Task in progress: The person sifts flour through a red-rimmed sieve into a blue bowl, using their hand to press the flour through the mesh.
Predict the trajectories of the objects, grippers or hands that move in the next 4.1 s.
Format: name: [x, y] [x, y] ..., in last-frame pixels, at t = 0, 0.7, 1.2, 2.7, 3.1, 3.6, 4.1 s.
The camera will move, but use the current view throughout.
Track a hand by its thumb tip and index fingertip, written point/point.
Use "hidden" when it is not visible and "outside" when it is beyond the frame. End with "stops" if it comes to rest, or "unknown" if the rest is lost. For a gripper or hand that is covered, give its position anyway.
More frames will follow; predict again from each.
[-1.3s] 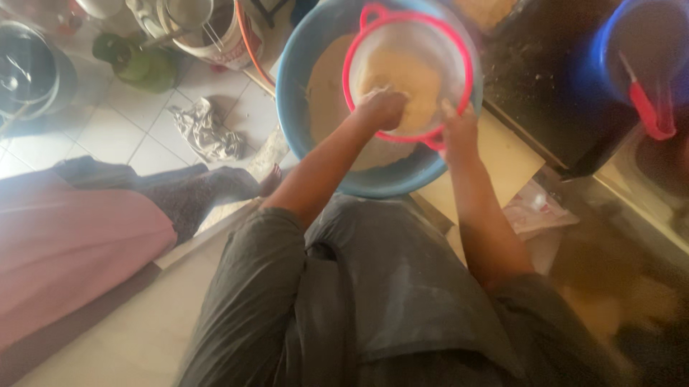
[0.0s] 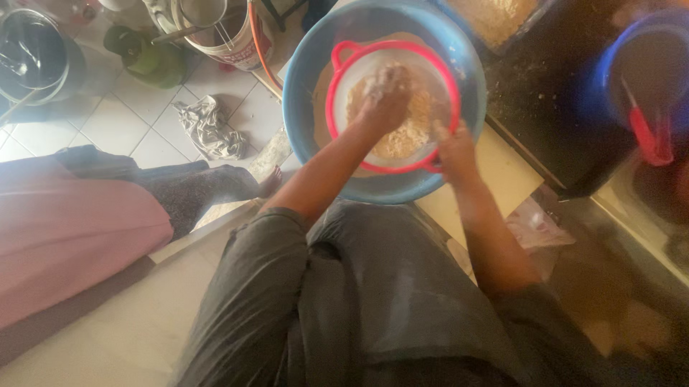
red-rimmed sieve: [393, 106] [416, 83] [400, 98] [402, 96] [411, 86] [400, 95] [405, 91]
left hand: [398, 100]/[407, 73] [401, 114]/[407, 110] [396, 94]/[402, 78] [391, 94]/[399, 75] [399, 125]/[409, 117] [397, 111]/[408, 100] [403, 98]/[417, 66]
right hand: [442, 117]/[437, 117] [448, 109]/[449, 104] [447, 115]/[443, 109] [451, 115]/[448, 110] [449, 109]/[446, 103] [445, 112]/[447, 107] [445, 121]/[447, 110]

